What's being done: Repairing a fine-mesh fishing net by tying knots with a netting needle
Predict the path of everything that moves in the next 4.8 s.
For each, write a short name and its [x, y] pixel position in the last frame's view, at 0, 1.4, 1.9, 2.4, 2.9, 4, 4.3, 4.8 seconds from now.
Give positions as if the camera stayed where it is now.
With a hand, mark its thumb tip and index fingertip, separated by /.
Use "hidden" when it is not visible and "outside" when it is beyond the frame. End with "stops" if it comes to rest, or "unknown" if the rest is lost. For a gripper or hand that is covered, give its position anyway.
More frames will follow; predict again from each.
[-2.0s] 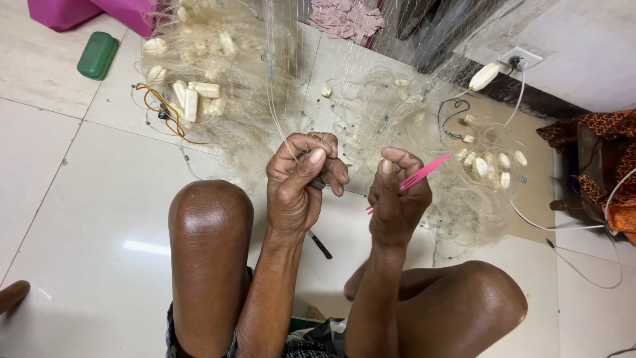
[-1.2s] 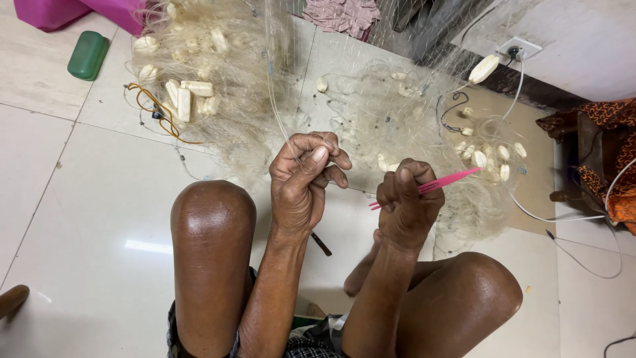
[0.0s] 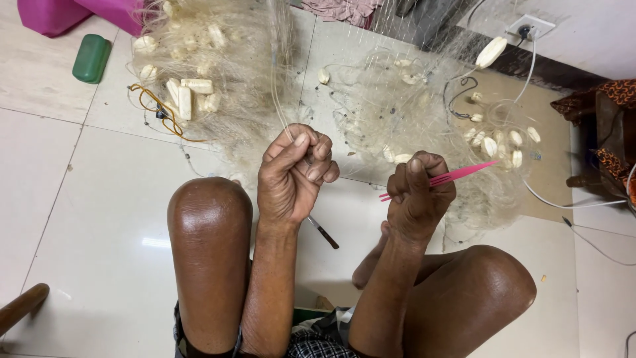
pink netting needle: [436, 181] [360, 192] [361, 185] [365, 177] [361, 172] [362, 165] [363, 158] [354, 160]
fine-mesh nylon fishing net: [306, 139] [311, 147] [328, 166] [330, 158] [334, 156] [342, 156] [342, 154] [331, 153]
left hand: [301, 138]/[310, 139] [305, 148]/[318, 141] [329, 167]/[334, 140] [326, 168]/[331, 146] [330, 164]/[340, 156] [334, 161]/[345, 149] [334, 158]/[339, 145] [326, 157]/[333, 145]
right hand: [415, 161]/[416, 170] [355, 196]/[363, 179] [354, 189]/[364, 184] [361, 174]/[366, 171] [347, 168]/[375, 157] [358, 165]/[374, 154] [361, 157]/[365, 157] [350, 157]/[360, 152]

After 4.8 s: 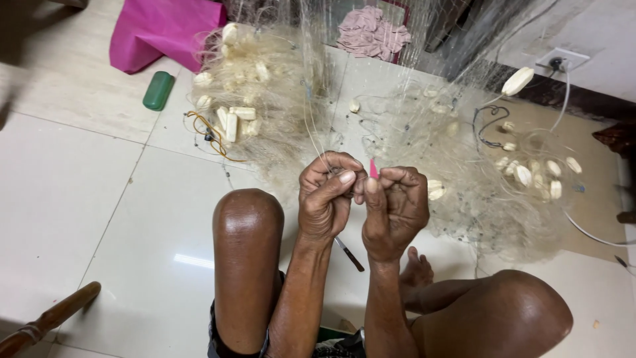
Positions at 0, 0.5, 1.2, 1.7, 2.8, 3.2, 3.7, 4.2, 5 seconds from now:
pink netting needle: [375, 179] [373, 177] [379, 173] [378, 177] [406, 186] [390, 199] [395, 197] [415, 208] [405, 201]
fine-mesh nylon fishing net: [355, 173] [358, 169] [366, 174] [372, 180] [351, 178] [354, 181] stops
left hand: [350, 177]/[356, 166] [353, 173]/[359, 159] [359, 179]/[365, 161] [366, 184]/[368, 174] [341, 173]/[357, 172] [345, 175]/[359, 172] stops
right hand: [371, 177]/[380, 172] [370, 176]/[381, 162] [377, 176]/[380, 169] [384, 157]/[391, 158] [360, 208]/[372, 182] [363, 204]/[369, 212] [362, 217]/[368, 200] [376, 214]/[381, 219] [367, 200]/[370, 203]

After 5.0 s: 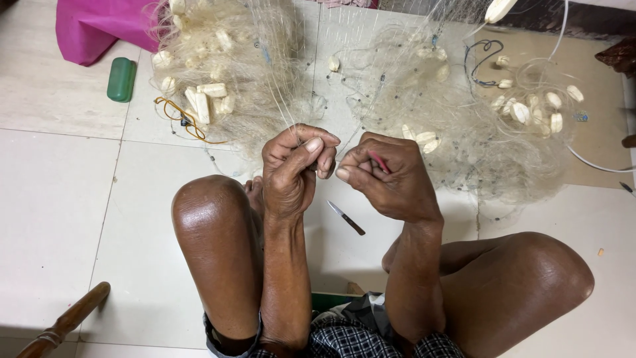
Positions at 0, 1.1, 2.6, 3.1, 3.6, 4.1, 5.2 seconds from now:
pink netting needle: [382, 165] [409, 142] [397, 138] [397, 170] [324, 225] [272, 310] [278, 316]
fine-mesh nylon fishing net: [326, 151] [329, 157] [331, 152] [318, 149] [318, 153] [309, 151] [303, 150]
left hand: [315, 143]/[331, 138] [320, 155]/[327, 139] [322, 155]/[323, 150] [311, 149]/[309, 146] [308, 158]/[306, 151] [300, 157]/[299, 151] [297, 156]/[294, 150]
right hand: [341, 169]/[343, 172] [360, 137]/[362, 140] [340, 149]/[349, 158] [368, 172]/[357, 171] [290, 215]/[285, 209] [236, 289]/[236, 280] [202, 342]/[210, 334]

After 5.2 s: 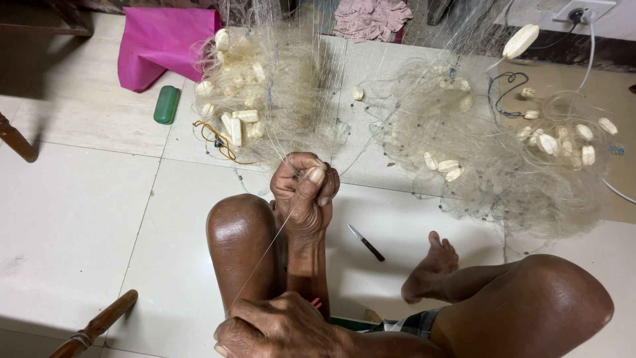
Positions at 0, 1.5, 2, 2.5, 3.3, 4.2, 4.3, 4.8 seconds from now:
pink netting needle: [293, 323] [293, 329] [293, 330] [293, 330] [358, 222] [374, 156] [372, 156] [360, 161]
fine-mesh nylon fishing net: [324, 168] [324, 168] [323, 166] [323, 169] [307, 165] [314, 164] [315, 164] [323, 170]
left hand: [318, 173]/[316, 168] [319, 173]/[318, 167] [319, 171]/[318, 168] [316, 174]/[316, 168] [303, 169]/[302, 167] [306, 166]/[310, 163] [307, 167]/[311, 164] [315, 173]/[315, 178]
right hand: [222, 340]/[230, 333] [224, 356]/[231, 353] unknown

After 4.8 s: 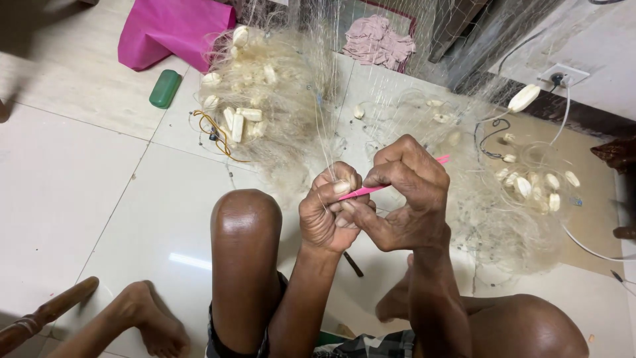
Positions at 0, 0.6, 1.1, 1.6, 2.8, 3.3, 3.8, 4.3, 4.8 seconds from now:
pink netting needle: [394, 179] [375, 187] [338, 207] [298, 286] [478, 326] [506, 308] [584, 263] [632, 203] [435, 185]
fine-mesh nylon fishing net: [349, 183] [352, 181] [358, 179] [353, 175] [356, 172] [361, 172] [369, 178] stops
left hand: [340, 185]/[341, 189] [345, 180]/[351, 184] [354, 182]/[359, 187] [347, 176]/[351, 174] [350, 177]/[351, 171] [354, 177]/[355, 171] [361, 182]/[363, 177] [360, 185]/[361, 180] [365, 184]/[365, 182]
right hand: [354, 204]/[367, 187] [341, 196]/[338, 198] [303, 230]/[301, 237] [255, 356]/outside [424, 337]/[422, 323] outside outside [626, 154]/[635, 133] [380, 187]/[397, 150]

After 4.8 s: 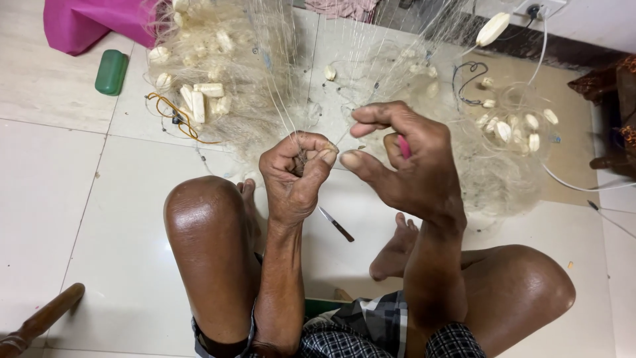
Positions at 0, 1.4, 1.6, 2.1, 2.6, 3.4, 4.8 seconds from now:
pink netting needle: [404, 148] [407, 157] [410, 156] [389, 161] [394, 159] [401, 154] [408, 168]
fine-mesh nylon fishing net: [337, 152] [344, 153] [345, 154] [345, 155] [349, 159] stops
left hand: [331, 156]/[330, 153] [338, 156]/[334, 155] [339, 156]/[335, 155] [340, 158]/[336, 157] [341, 165]/[338, 158] stops
right hand: [344, 158]/[360, 113] [363, 161]/[360, 167] [365, 149]/[359, 153] [352, 149]/[356, 170] [359, 147]/[360, 169] [366, 141]/[369, 170] [395, 150]/[392, 147]

